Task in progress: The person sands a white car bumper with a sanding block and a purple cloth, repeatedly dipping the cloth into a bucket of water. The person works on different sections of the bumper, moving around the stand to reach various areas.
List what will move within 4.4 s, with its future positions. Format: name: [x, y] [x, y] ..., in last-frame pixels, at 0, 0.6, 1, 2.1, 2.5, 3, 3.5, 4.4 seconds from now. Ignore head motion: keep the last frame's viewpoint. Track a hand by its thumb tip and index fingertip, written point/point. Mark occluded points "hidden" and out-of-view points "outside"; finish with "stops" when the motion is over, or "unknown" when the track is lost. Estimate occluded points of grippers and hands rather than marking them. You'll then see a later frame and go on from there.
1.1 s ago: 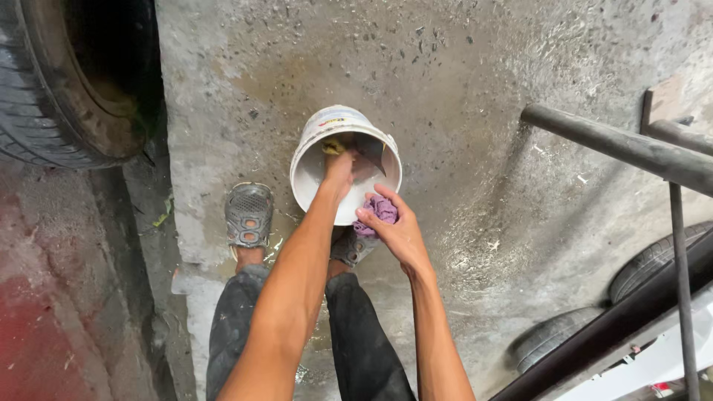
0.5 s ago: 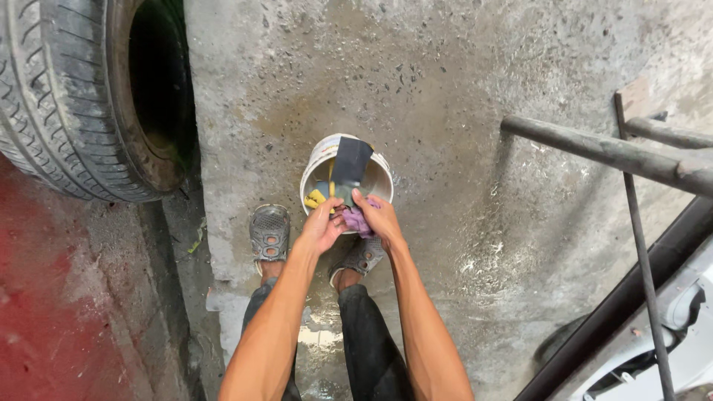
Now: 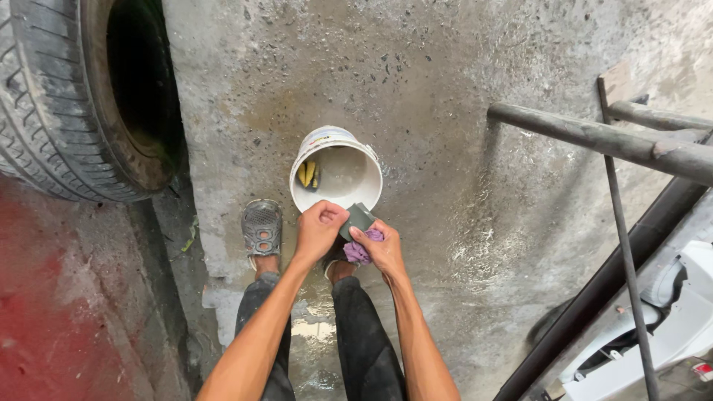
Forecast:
purple cloth: [361, 247] [345, 252] [345, 243] [326, 305] outside outside outside outside
grey-green sanding block: [358, 219] [342, 203] [331, 230] [335, 249] outside outside outside outside
left hand: [347, 210]/[343, 207] [332, 212]/[327, 197] [334, 247]/[346, 201] [328, 223]/[360, 245] outside outside outside outside
right hand: [351, 230]/[356, 234] [352, 218]/[337, 233] [331, 219]/[330, 222] [304, 293]/[331, 274] outside outside outside outside

